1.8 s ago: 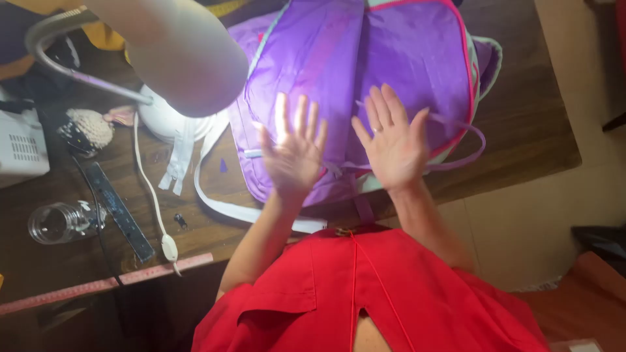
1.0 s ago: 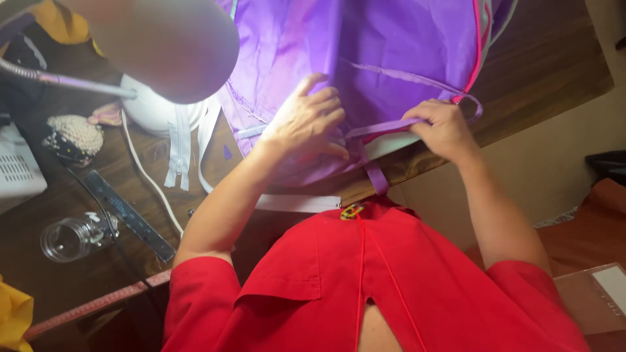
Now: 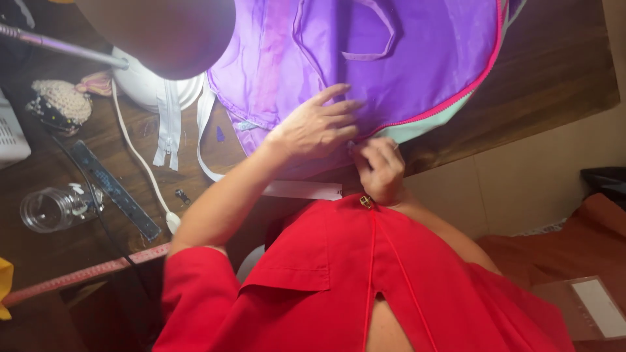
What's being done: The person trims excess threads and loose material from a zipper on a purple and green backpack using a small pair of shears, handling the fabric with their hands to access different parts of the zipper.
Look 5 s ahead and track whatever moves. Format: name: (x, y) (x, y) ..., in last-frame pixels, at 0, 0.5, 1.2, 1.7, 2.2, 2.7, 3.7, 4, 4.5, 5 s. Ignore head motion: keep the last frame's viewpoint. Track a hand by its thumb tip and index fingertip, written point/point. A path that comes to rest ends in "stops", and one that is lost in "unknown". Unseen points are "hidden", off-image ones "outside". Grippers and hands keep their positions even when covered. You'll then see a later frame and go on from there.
purple and green backpack: (342, 64) (331, 77) (331, 73) (333, 62) (332, 47) (353, 24) (336, 15) stops
small yellow thread shears: (367, 201) (367, 201) (320, 216) (323, 209) (380, 194) (370, 194) (374, 98) (370, 96) (374, 91) (383, 77)
left hand: (358, 132)/(354, 132) (355, 146)/(351, 141) (364, 142)/(378, 133) (391, 114)/(387, 120) (400, 106)/(399, 101) (398, 106)/(399, 101) (394, 94)/(400, 94) (393, 94)/(397, 94) (395, 95)/(401, 93) (392, 101)/(399, 101)
right hand: (352, 150)/(354, 150) (345, 179)/(333, 167) (326, 213)/(322, 212) (333, 211)/(335, 230) (412, 193)/(408, 194) (343, 186)/(381, 140) (391, 119)/(367, 119) (390, 119)/(366, 121) (391, 115)/(369, 117) (389, 114)/(371, 119)

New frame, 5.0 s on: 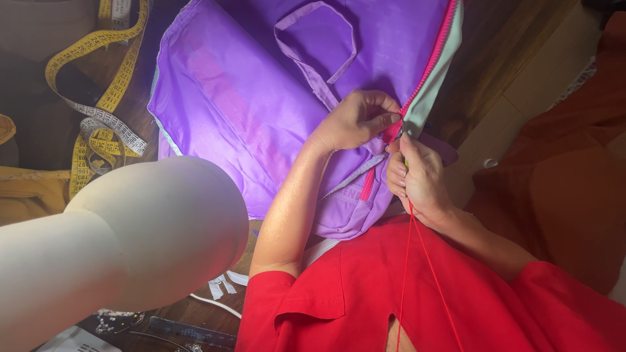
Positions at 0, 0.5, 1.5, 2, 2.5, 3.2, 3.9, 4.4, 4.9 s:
small yellow thread shears: (406, 152) (407, 149) (406, 151) (411, 156) (414, 155) (411, 152) (408, 157) (409, 158) (443, 184)
left hand: (400, 125)/(405, 118) (401, 121)/(405, 117) (399, 118)/(403, 115) (394, 114)/(399, 113) (392, 114)/(398, 114) (392, 114)/(396, 114) (392, 108)/(397, 110) (392, 110)/(397, 111) (417, 150)/(426, 140)
right hand: (403, 136)/(388, 150) (407, 133)/(388, 147) (407, 131)/(388, 145) (406, 129)/(390, 144) (406, 124)/(386, 140) (408, 124)/(390, 140) (402, 129)/(384, 147) (400, 127)/(384, 146) (413, 125)/(422, 126)

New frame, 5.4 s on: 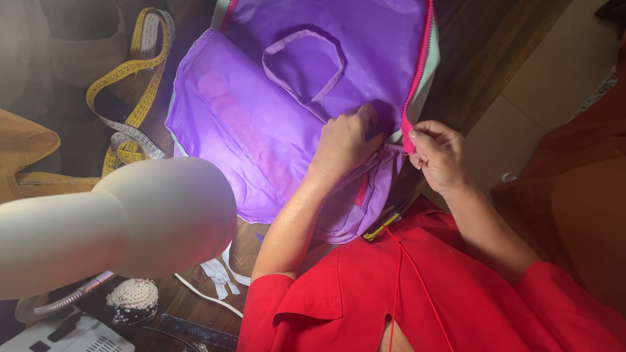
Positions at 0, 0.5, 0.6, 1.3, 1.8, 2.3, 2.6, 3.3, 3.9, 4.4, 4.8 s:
purple and green backpack: (303, 110) (303, 107) (305, 110) (314, 106) (320, 125) (317, 126) (316, 119) (345, 111) (345, 113) (364, 124) (337, 119)
left hand: (383, 143)/(370, 126) (381, 132)/(385, 121) (379, 138)/(384, 132) (410, 147)/(385, 127) (353, 115)/(356, 122) (361, 114)/(363, 121) (363, 114)/(365, 121) (404, 145)/(388, 158) (409, 81)/(393, 71) (393, 109)/(397, 131) (351, 105)/(362, 113)
right hand: (412, 134)/(412, 136) (395, 141)/(397, 141) (413, 109)/(419, 105) (446, 67)/(452, 39) (396, 152)/(402, 129) (411, 136)/(411, 138) (390, 142)/(396, 140) outside outside outside (398, 113)/(390, 89)

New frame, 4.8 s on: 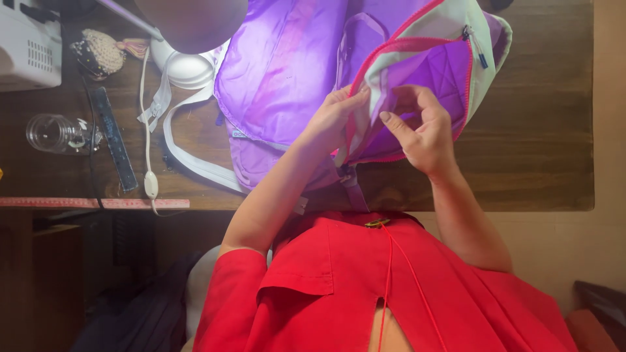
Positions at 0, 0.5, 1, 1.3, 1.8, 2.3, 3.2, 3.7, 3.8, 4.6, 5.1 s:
purple and green backpack: (347, 78) (335, 87) (331, 89) (340, 84) (351, 72) (357, 66) (338, 66) (337, 69) (338, 68) (349, 76) (349, 70)
small yellow thread shears: (377, 224) (377, 224) (377, 224) (377, 224) (377, 224) (377, 224) (334, 259) (351, 164) (350, 164) (389, 194) (356, 178)
left hand: (364, 86)/(365, 100) (370, 126)/(365, 119) (368, 122)/(367, 117) (364, 167)/(380, 162) (382, 154)/(365, 146) (374, 146)/(370, 142) (364, 147)/(368, 141) (364, 142)/(367, 144) (364, 141)/(367, 143) (369, 131)/(372, 139) (372, 135)/(370, 142)
right hand: (382, 112)/(393, 93) (401, 118)/(403, 110) (371, 139)/(371, 145) (398, 153)/(389, 145) (405, 139)/(415, 133) (341, 189)/(382, 191) (334, 241)/(357, 230) (347, 148)/(331, 146) (351, 147)/(333, 146) (386, 169)/(381, 181) (372, 163)/(349, 158)

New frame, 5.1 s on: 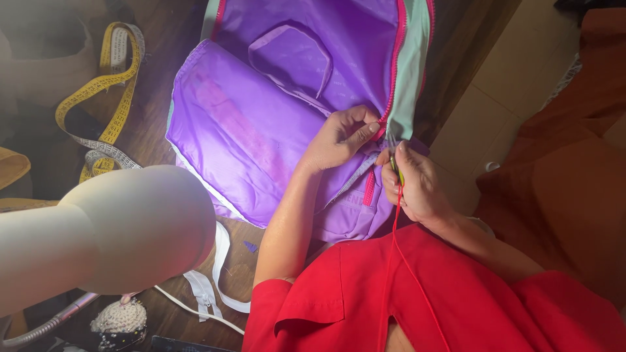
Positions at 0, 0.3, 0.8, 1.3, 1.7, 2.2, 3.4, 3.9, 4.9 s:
small yellow thread shears: (395, 162) (394, 157) (393, 155) (395, 154) (395, 153) (394, 150) (397, 149) stops
left hand: (379, 128)/(382, 133) (384, 129)/(385, 136) (382, 128)/(384, 134) (383, 124)/(386, 134) (381, 125)/(386, 133) (384, 128)/(389, 136) (386, 114)/(389, 126) (381, 114)/(387, 125) (382, 118)/(387, 132)
right hand: (402, 142)/(378, 158) (401, 138)/(379, 156) (399, 137)/(379, 156) (395, 131)/(383, 153) (396, 133)/(382, 154) (394, 127)/(381, 151) (400, 126)/(382, 145) (398, 125)/(381, 145) (395, 120)/(380, 145)

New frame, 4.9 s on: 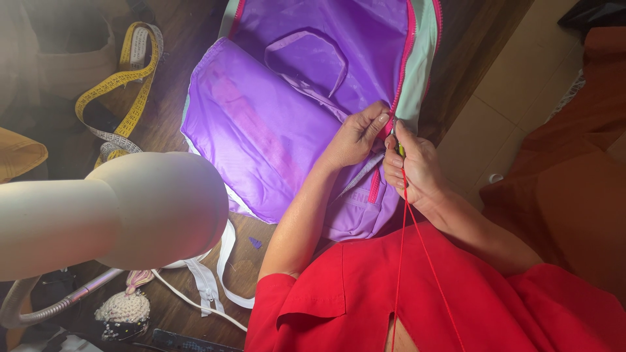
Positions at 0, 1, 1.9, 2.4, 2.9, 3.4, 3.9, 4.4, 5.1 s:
small yellow thread shears: (400, 146) (413, 143) (394, 149) (399, 140) (424, 132) (415, 133) (421, 143) (415, 223) (395, 170)
left hand: (388, 116)/(393, 130) (383, 121)/(383, 130) (375, 123)/(375, 119) (386, 124)/(383, 121) (383, 124)/(377, 121) (379, 121)/(372, 121) (378, 119)/(378, 120) (383, 129)/(384, 119) (383, 132)/(386, 117)
right hand: (400, 119)/(385, 143) (397, 132)/(405, 130) (380, 134)/(384, 127) (390, 133)/(395, 123) (395, 121)/(419, 109) (390, 106)/(400, 110) (413, 99)/(414, 105) (414, 203)/(393, 219) (395, 153)/(380, 163)

